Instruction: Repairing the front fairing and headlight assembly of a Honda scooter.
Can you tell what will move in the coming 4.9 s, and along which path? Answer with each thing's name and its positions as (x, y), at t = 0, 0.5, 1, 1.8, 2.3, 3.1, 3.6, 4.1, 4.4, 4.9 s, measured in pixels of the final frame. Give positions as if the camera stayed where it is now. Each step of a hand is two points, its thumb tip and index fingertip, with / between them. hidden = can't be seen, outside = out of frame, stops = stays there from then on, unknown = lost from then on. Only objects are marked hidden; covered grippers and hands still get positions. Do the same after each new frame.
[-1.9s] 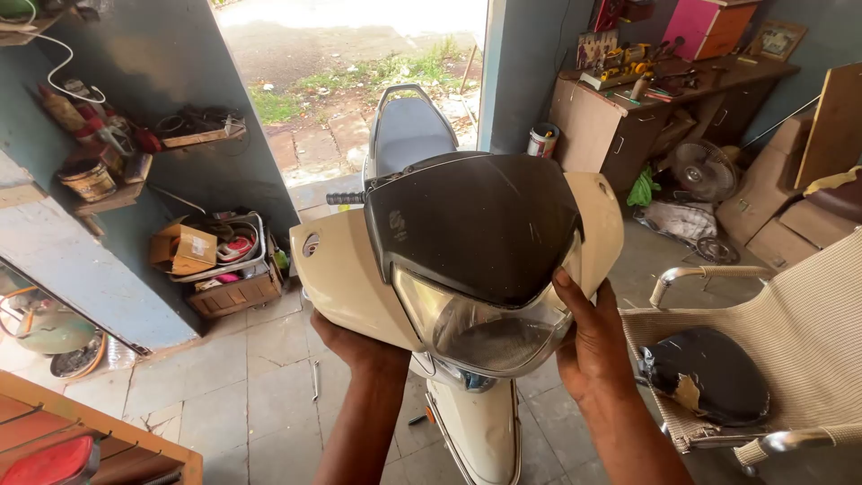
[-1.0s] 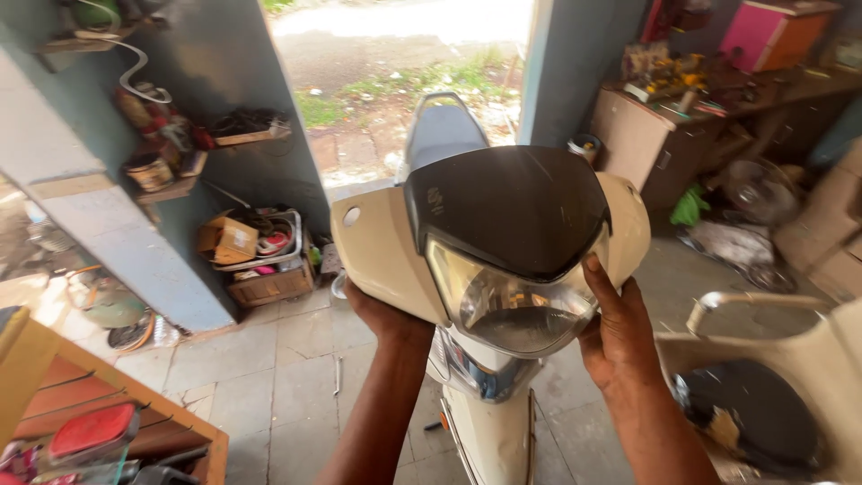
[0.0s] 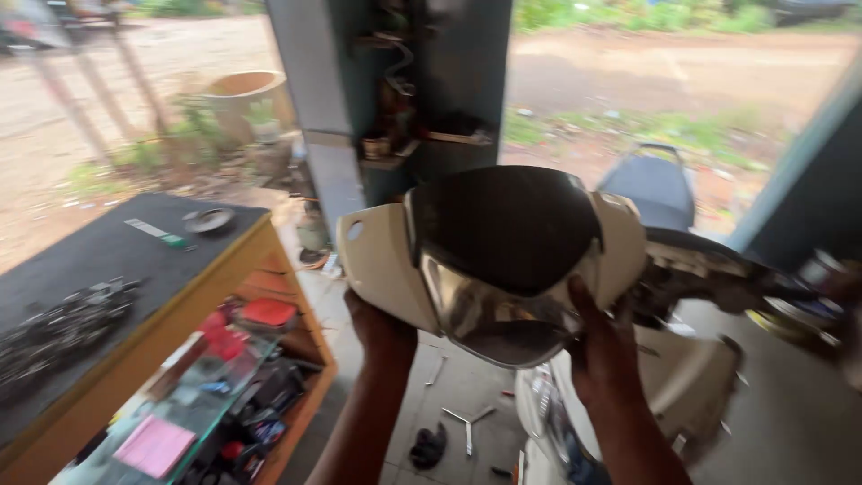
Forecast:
cream and black headlight fairing: (501, 263) (613, 289) (625, 309) (629, 317) (627, 323) (629, 407) (642, 387) (661, 366) (647, 347) (658, 323)
small white headlight wire connector: hidden hidden hidden hidden hidden (636, 322) (636, 322) (636, 322) (624, 316) (656, 284)
left hand: (353, 280)/(376, 261) (484, 253)/(498, 257) (504, 261)/(516, 270) (508, 275)/(516, 277) (510, 277)/(520, 281) (490, 311)/(515, 316) (509, 296)/(539, 317) (522, 293)/(545, 302) (520, 289)/(542, 299) (540, 257)/(555, 268)
right hand: (577, 289)/(602, 270) (686, 327)/(725, 331) (693, 344)/(731, 359) (720, 375)/(752, 388) (712, 383)/(760, 407) outside/(757, 469) outside/(790, 425) (667, 303)/(664, 296) (623, 319)/(616, 312) (664, 280)/(647, 279)

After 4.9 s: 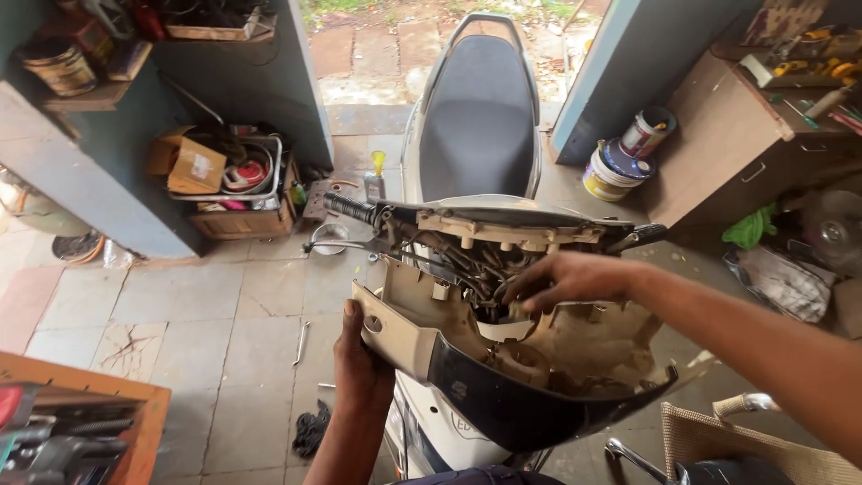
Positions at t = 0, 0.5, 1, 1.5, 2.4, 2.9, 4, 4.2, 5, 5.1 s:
cream and black headlight fairing: (525, 373) (511, 351) (507, 342) stops
small white headlight wire connector: (517, 310) (515, 327) (512, 324) (513, 325) (514, 331) (514, 335) (511, 336) (509, 332) (510, 337) (510, 340)
left hand: (347, 306)/(378, 296) (352, 294)/(381, 293) (354, 291)/(383, 282) (357, 292)/(383, 284) (354, 290)/(386, 280) stops
right hand: (528, 310)/(504, 299) (524, 327)/(505, 322) (521, 324)/(501, 314) (521, 329)/(508, 322) (524, 331)/(510, 327) (523, 339)/(518, 328) (519, 335)/(511, 333) (512, 331)/(510, 335) (514, 338)/(511, 339) (514, 339)/(515, 337)

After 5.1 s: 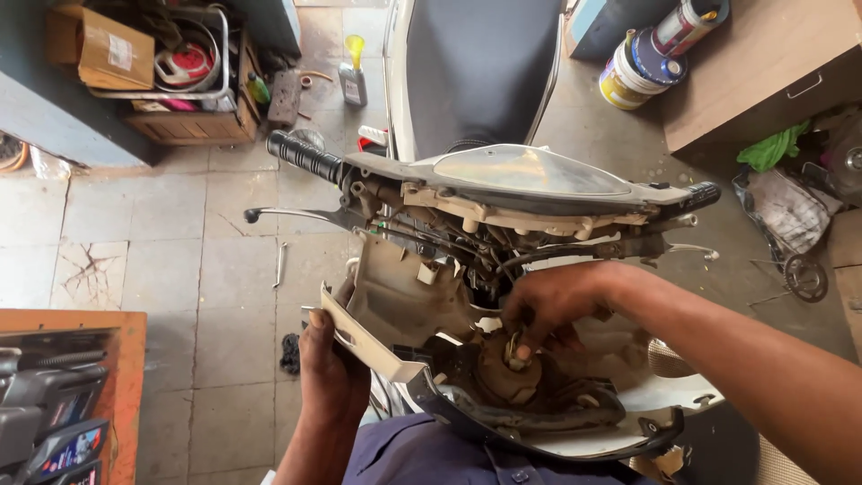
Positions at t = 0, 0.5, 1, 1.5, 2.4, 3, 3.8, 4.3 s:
cream and black headlight fairing: (512, 375) (515, 358) (518, 354) (523, 344) (531, 300) (533, 308) (525, 330) (530, 327)
small white headlight wire connector: (516, 354) (528, 319) stops
left hand: (312, 310)/(359, 273) (318, 299)/(355, 279) (313, 293)/(352, 276) (325, 271)/(359, 257) (384, 255)/(398, 263) (390, 256)/(398, 256) (353, 288)/(359, 281) (371, 267)/(380, 262)
right hand: (522, 359)/(521, 347) (566, 353)/(543, 288) (736, 311)/(693, 292) (672, 289)/(642, 284) (667, 266)/(645, 273) (672, 274)/(645, 274) (663, 286)/(634, 291) (658, 277)/(635, 273)

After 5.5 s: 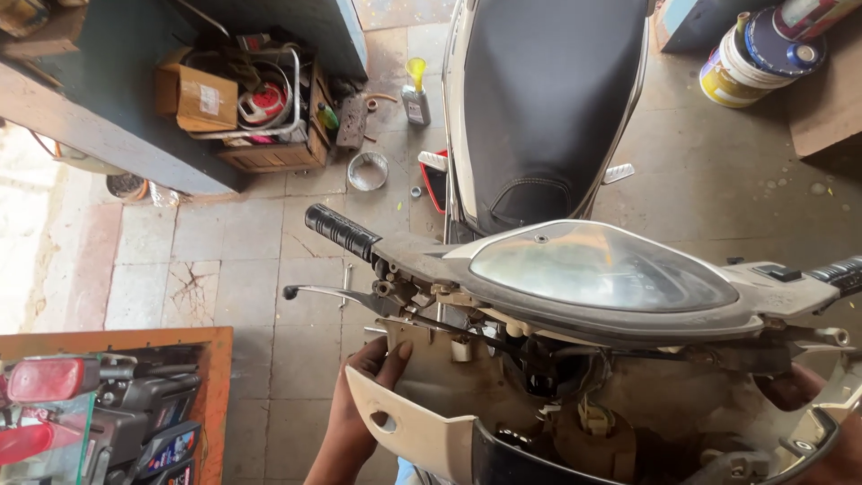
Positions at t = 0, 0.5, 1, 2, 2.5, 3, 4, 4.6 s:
cream and black headlight fairing: (593, 438) (587, 434) (594, 427) (600, 418) (594, 403) (591, 401) (603, 371) (607, 381)
left hand: (407, 344)/(416, 355) (407, 340)/(421, 348) (407, 338)/(417, 335) (401, 320)/(411, 306) (410, 327)/(417, 308) (387, 327)/(412, 306) (418, 312)/(440, 297) (383, 321)/(398, 310)

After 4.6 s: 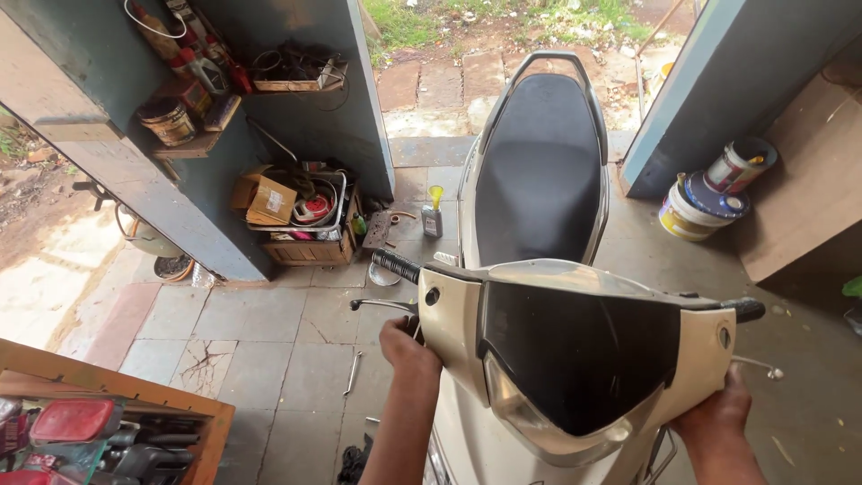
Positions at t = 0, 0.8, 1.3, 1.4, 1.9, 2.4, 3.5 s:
cream and black headlight fairing: (574, 361) (579, 362) (578, 353) (575, 355) (574, 347) (574, 349) (558, 343)
left hand: (409, 316)/(420, 311) (418, 263)/(420, 285) (413, 281)/(426, 312) (412, 283)/(424, 312) (406, 282)/(426, 304) (407, 282)/(429, 314) (422, 314)/(434, 332)
right hand: (731, 357)/(696, 328) (738, 349)/(696, 333) (722, 349)/(692, 341) (721, 350)/(691, 341) (712, 353)/(683, 340) (709, 371)/(709, 370) (676, 389)/(645, 372)

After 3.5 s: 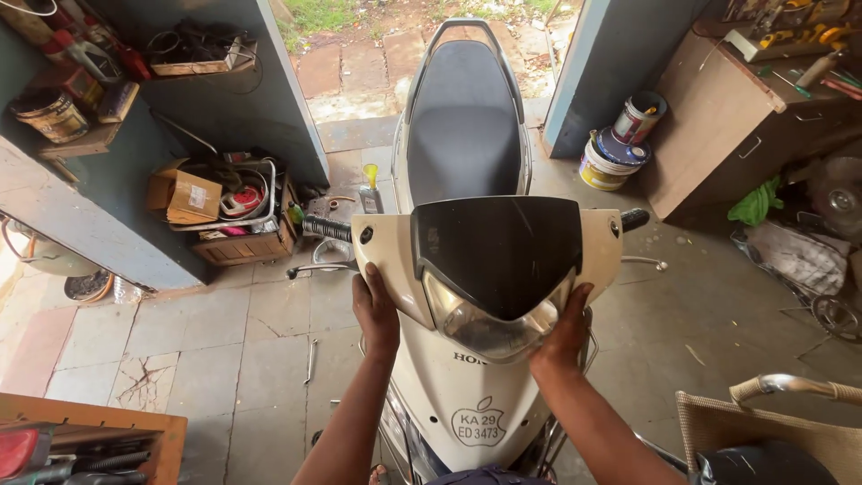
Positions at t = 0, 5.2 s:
left hand: (368, 267)/(383, 285) (369, 273)/(364, 240)

